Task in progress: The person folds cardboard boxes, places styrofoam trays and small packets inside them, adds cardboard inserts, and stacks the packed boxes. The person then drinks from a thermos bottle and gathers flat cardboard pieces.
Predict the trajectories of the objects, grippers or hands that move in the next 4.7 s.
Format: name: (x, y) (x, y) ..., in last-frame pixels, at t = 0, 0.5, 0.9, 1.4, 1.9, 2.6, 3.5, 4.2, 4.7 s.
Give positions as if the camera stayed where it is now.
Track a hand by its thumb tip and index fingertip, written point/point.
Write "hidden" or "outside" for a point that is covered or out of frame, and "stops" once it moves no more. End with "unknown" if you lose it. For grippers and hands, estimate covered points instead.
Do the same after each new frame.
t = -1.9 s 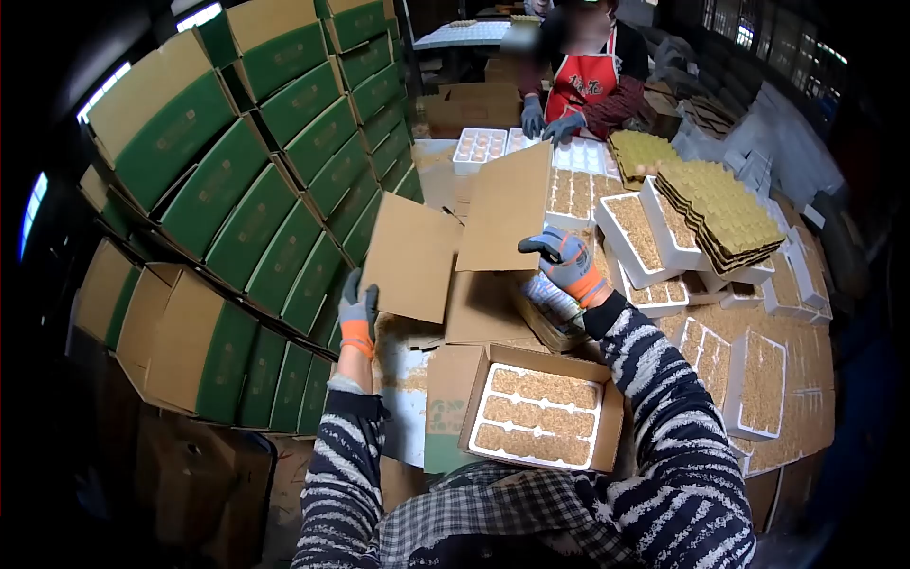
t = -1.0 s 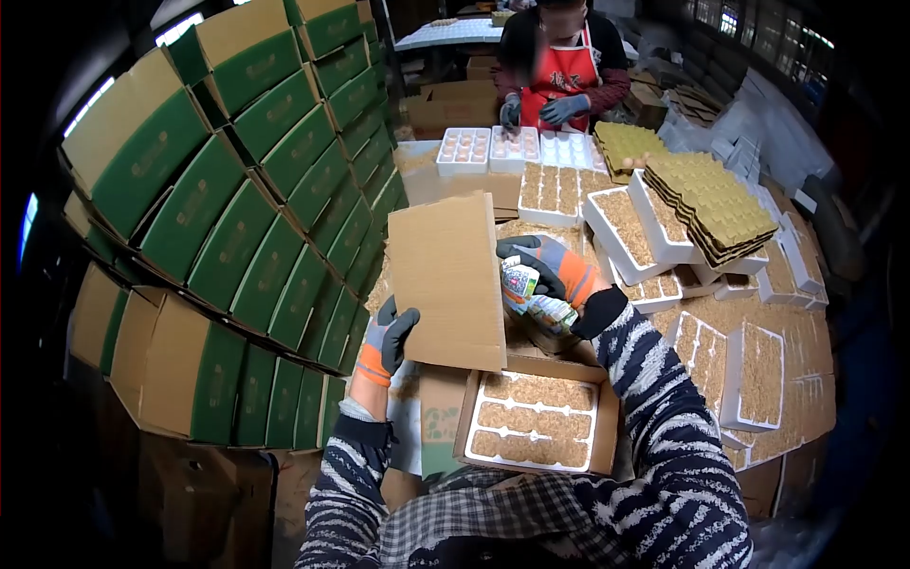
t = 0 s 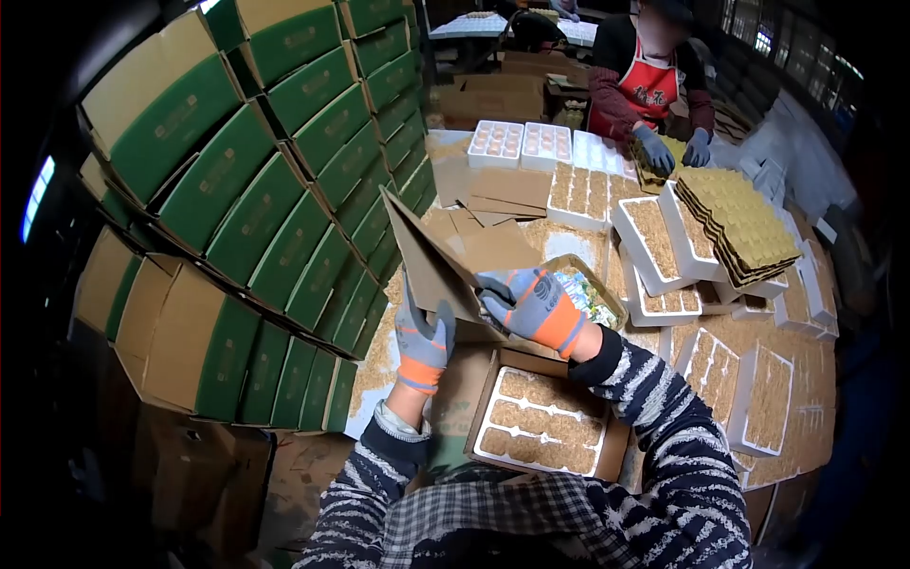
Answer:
green and brown cardboard box: (549, 417) (549, 417) (549, 417) (549, 417) (549, 417) (552, 418) (558, 418) (461, 371) (89, 372)
flat brown cardboard insert: (434, 263) (450, 295) (454, 312) (455, 275) (549, 425) (549, 431) (549, 431) (452, 392) (107, 365)
flat brown cardboard insert: (448, 263) (478, 243) (493, 292) (506, 268) (490, 285) stops
small colorful packet: (540, 277) (567, 263) (518, 277) (549, 259) (602, 331) (551, 415) (551, 415) (466, 349) (115, 383)
left hand: (442, 305)/(411, 271) (365, 315)/(364, 314) (419, 265)/(428, 259) (439, 334)/(444, 310) (589, 480)/(605, 453) (495, 425)/(495, 397) (479, 422)/(485, 392) (279, 449)/(291, 400) (138, 359)/(136, 343)
right hand: (489, 293)/(486, 279) (563, 236)/(553, 235) (517, 258)/(503, 243) (555, 230)/(556, 217) (608, 340)/(603, 304) (609, 427)/(620, 396) (627, 426)/(646, 386) (545, 401)/(544, 363) (123, 361)/(158, 258)

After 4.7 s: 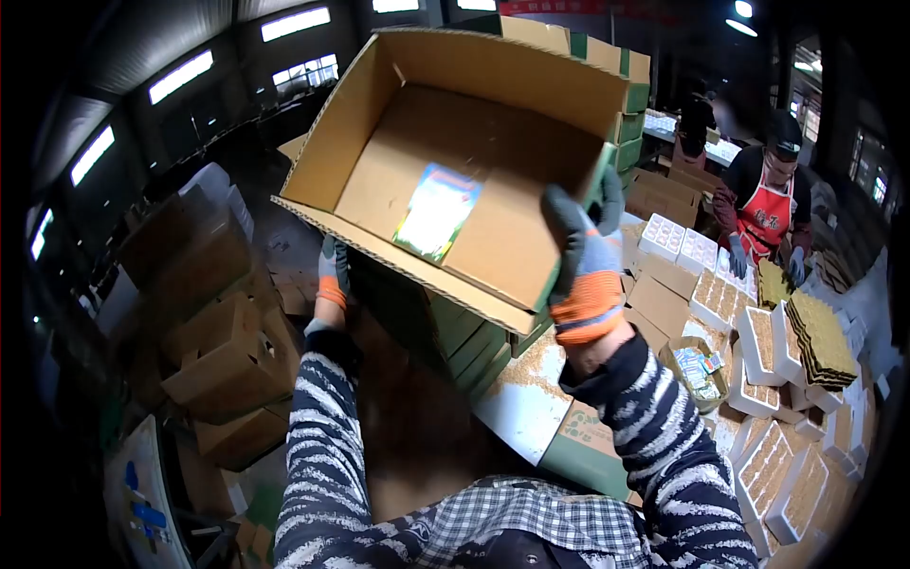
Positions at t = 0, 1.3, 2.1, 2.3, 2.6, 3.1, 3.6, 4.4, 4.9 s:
green and brown cardboard box: (455, 178) (439, 206) stops
green and brown cardboard box: (590, 444) (667, 439) (682, 433) (671, 434) (706, 413) (666, 442) (667, 440) (649, 452) (668, 446)
filled white styrofoam tray: (764, 470) (764, 470) (764, 470) (764, 470) (764, 470) (763, 472) (767, 460) (667, 429) (664, 439)
left hand: (336, 237)/(339, 225) (651, 412)/(648, 388) (656, 418)/(666, 417) (643, 422)/(658, 421) (607, 366)/(611, 357) (631, 472)/(639, 464) (636, 420)/(642, 395) (626, 417)/(629, 386) (633, 401)/(640, 375)
right hand: (554, 197)/(597, 170) (712, 435)/(736, 411) (671, 451)/(683, 433) (642, 479)/(650, 445) (712, 434)/(722, 410) (737, 486)/(738, 506) (755, 478)/(752, 485) (704, 452)/(725, 420) (714, 368)/(713, 358)

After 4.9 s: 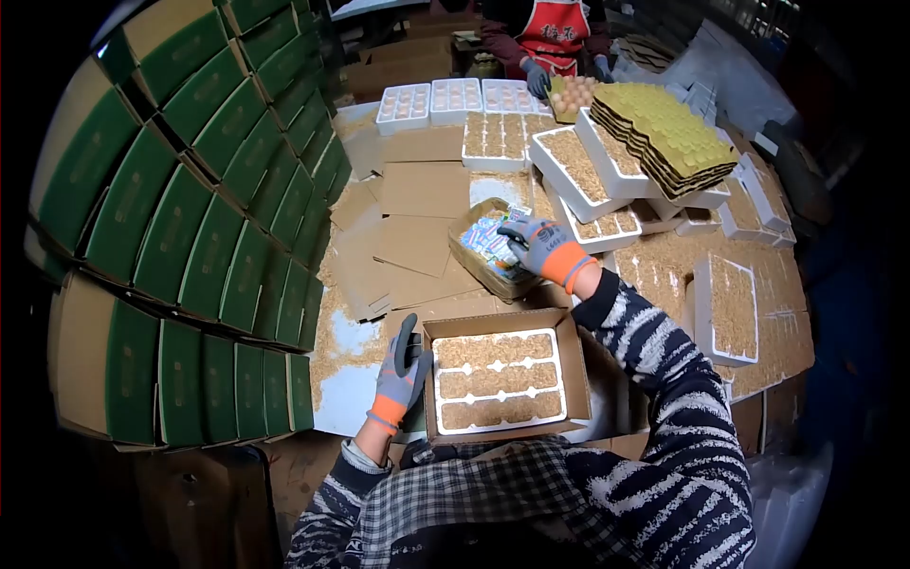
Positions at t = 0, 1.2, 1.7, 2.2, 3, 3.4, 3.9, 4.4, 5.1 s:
green and brown cardboard box: (505, 376) (497, 366) (497, 366) (497, 366) (497, 366) (502, 363) (478, 364) (66, 273) (65, 351)
flat brown cardboard insert: hidden (417, 238) (408, 249) (500, 213) (494, 367) (497, 370) (489, 372) hidden hidden
flat brown cardboard insert: hidden hidden hidden (491, 146) (390, 222) stops
flat brown cardboard insert: hidden hidden (365, 262) (341, 266) (359, 289) (359, 289) hidden hidden hidden
small colorful packet: hidden (435, 282) (432, 284) (551, 197) (514, 404) (504, 382) (481, 386) hidden hidden
left hand: (423, 356)/(413, 321) (405, 304)/(390, 269) (410, 323)/(397, 281) (324, 303)/(317, 285) (402, 342)/(388, 313) (421, 393)/(419, 362) (403, 368)/(410, 349) unknown
right hand: (511, 252)/(505, 237) (412, 270)/(410, 250) (415, 271)/(405, 265) (529, 184)/(522, 179) (489, 413)/(481, 384) (589, 324)/(594, 286) (527, 367)/(543, 324) (89, 268)/(108, 194) (65, 353)/(86, 329)

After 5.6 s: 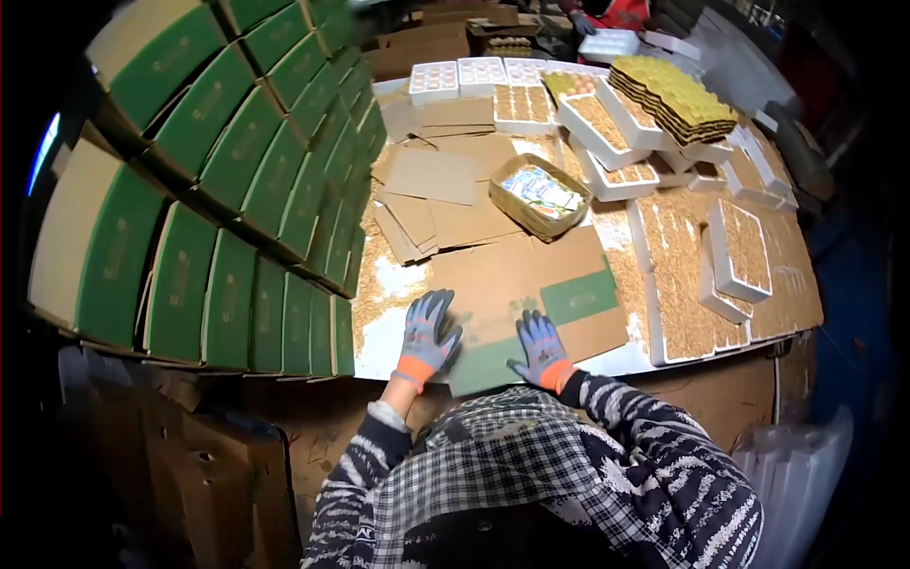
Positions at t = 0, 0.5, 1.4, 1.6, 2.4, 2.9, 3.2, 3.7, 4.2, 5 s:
green and brown cardboard box: (523, 306) (574, 297) (562, 290) (569, 282) (532, 287) (529, 281) (527, 284) (524, 292) (518, 288) (519, 323)
filled white styrofoam tray: (742, 249) (742, 249) (742, 249) (742, 249) (742, 252) (717, 277) (664, 234) (515, 268) (520, 285) (520, 285)
left hand: (457, 330)/(449, 296) (516, 281)/(513, 260) (520, 291)/(540, 282) (465, 238)/(473, 222) (523, 334)/(528, 324) (480, 258)/(469, 230) (476, 252)/(464, 233) (460, 274)/(442, 236) (456, 259)/(432, 225) (411, 190)/(416, 172)
right hand: (510, 362)/(519, 317) (599, 274)/(613, 234) (566, 358)/(556, 307) (576, 308)/(564, 268) (727, 274)/(749, 302) (735, 318)/(743, 307) (718, 291)/(723, 253) (571, 267)/(576, 234) (563, 195)/(559, 188) (564, 189)/(565, 185)

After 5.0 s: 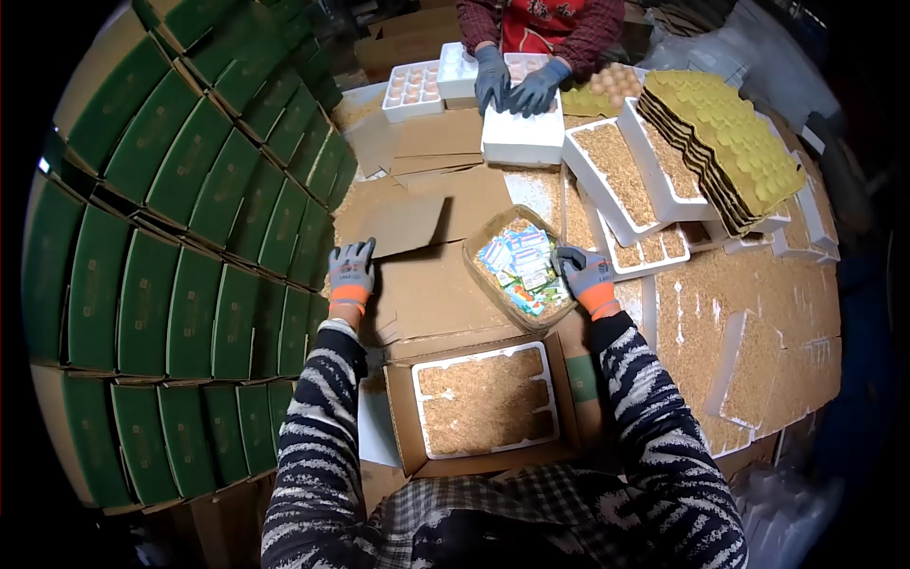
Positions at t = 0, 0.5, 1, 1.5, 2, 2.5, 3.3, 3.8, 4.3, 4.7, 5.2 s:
green and brown cardboard box: (483, 404) (483, 404) (485, 403) (471, 384) hidden hidden hidden hidden hidden hidden hidden
green and brown cardboard box: (580, 377) (580, 377) (580, 377) (580, 377) (580, 377) (580, 377) (580, 377) (580, 377) (508, 428) (506, 438) (524, 418)
flat brown cardboard insert: (398, 226) (464, 399) (471, 456) (457, 417) hidden hidden hidden hidden hidden hidden hidden
small colorful packet: (559, 266) (572, 360) (467, 458) (454, 425) hidden hidden hidden hidden hidden hidden hidden
left hand: (367, 265)/(372, 240) (435, 445)/(458, 411) (408, 466)/(418, 441) (409, 417)/(407, 392) unknown
right hand: (561, 263)/(564, 254) (565, 350)/(569, 340) (565, 416)/(554, 391) (516, 430)/(535, 373) unknown

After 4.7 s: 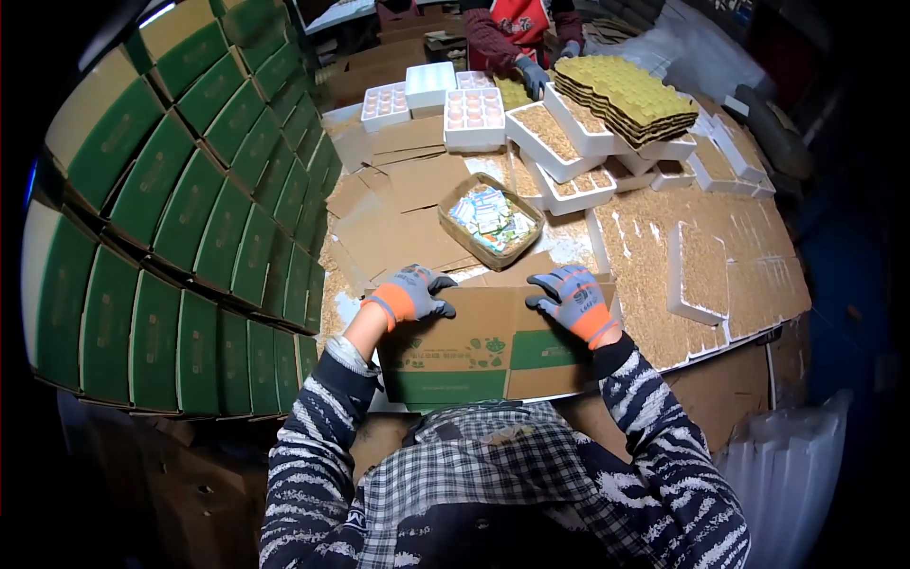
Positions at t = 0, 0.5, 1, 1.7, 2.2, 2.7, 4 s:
green and brown cardboard box: (495, 341) (532, 293) (554, 325) (574, 337) (535, 315) (534, 310) (513, 324)
filled white styrofoam tray: (700, 272) (700, 272) (700, 272) (700, 272) (700, 272) (706, 262) (505, 335)
left hand: (455, 314)/(450, 284) (444, 281)/(436, 262) (434, 274)/(433, 259) (430, 291)/(430, 277) (490, 372)/(507, 341) (465, 298)/(462, 275) (450, 323)/(435, 291)
right hand: (534, 301)/(535, 277) (547, 268)/(544, 245) (558, 366)/(558, 356) (554, 345)/(540, 315) (579, 341)/(582, 330) (710, 275)/(734, 297) (546, 336)/(551, 322)

